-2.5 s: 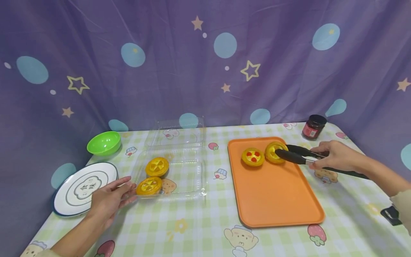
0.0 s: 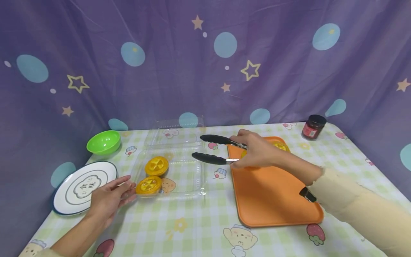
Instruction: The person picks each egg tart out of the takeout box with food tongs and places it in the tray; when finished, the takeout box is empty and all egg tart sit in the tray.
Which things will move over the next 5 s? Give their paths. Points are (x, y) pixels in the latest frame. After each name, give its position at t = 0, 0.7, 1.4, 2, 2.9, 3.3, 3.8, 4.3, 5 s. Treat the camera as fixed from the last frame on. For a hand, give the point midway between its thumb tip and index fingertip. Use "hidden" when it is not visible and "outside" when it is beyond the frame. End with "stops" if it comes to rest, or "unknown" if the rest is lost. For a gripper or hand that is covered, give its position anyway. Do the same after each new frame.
black food tongs: (239, 154) (211, 158) (194, 160) (187, 163) stops
right hand: (225, 151) (197, 155) (183, 159) (178, 163) (175, 169) (175, 169) (176, 168) (175, 171) (175, 163)

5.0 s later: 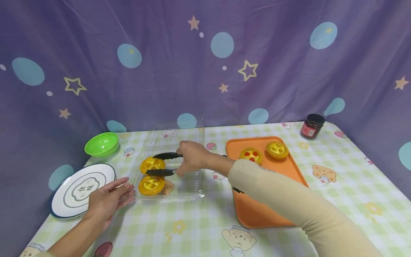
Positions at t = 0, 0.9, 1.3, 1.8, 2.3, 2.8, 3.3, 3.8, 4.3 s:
black food tongs: (182, 164) (183, 165) (182, 166) (182, 165) (182, 162) (187, 154) (213, 157) (234, 158) (265, 168)
yellow egg tart: (153, 166) (156, 167) (156, 168) (155, 168) (155, 164) (153, 155) (174, 155) (191, 154) (219, 159)
right hand: (173, 165) (175, 165) (175, 170) (175, 170) (177, 166) (178, 154) (201, 155) (220, 156) (249, 165)

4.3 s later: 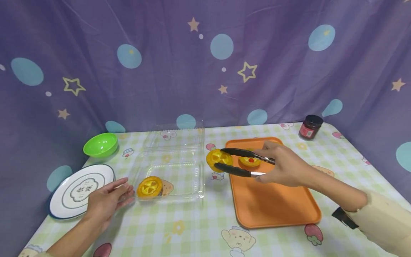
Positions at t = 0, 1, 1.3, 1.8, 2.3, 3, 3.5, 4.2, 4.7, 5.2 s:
black food tongs: (265, 168) (296, 195) (297, 195) (297, 192) (278, 179) (237, 167) (210, 166) (190, 169) (183, 171) (179, 173)
yellow egg tart: (219, 160) (248, 186) (248, 186) (247, 190) stops
right hand: (249, 165) (278, 191) (279, 191) (279, 187) (261, 173) (224, 165) (197, 165) (178, 168) (176, 172) (173, 176)

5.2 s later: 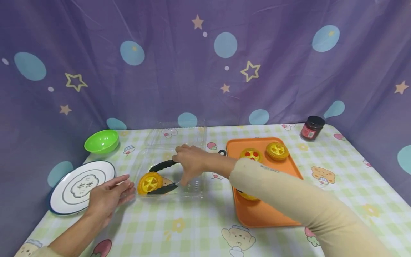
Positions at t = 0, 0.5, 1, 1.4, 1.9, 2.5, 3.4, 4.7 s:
black food tongs: (180, 171) (179, 175) (180, 169) (189, 162) (207, 155) (221, 154) (260, 153) (321, 163)
yellow egg tart: (150, 183) (149, 185) (148, 177) (154, 166) (165, 156) (177, 150) (214, 146) (272, 150)
right hand: (174, 174) (172, 177) (172, 170) (179, 161) (195, 153) (208, 151) (246, 150) (307, 160)

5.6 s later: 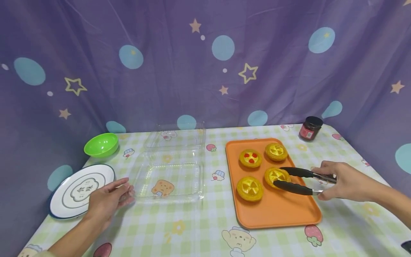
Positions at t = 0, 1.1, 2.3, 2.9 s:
black food tongs: (326, 186) (327, 182) (336, 169) (337, 173)
right hand: (308, 184) (310, 179) (322, 160) (327, 166)

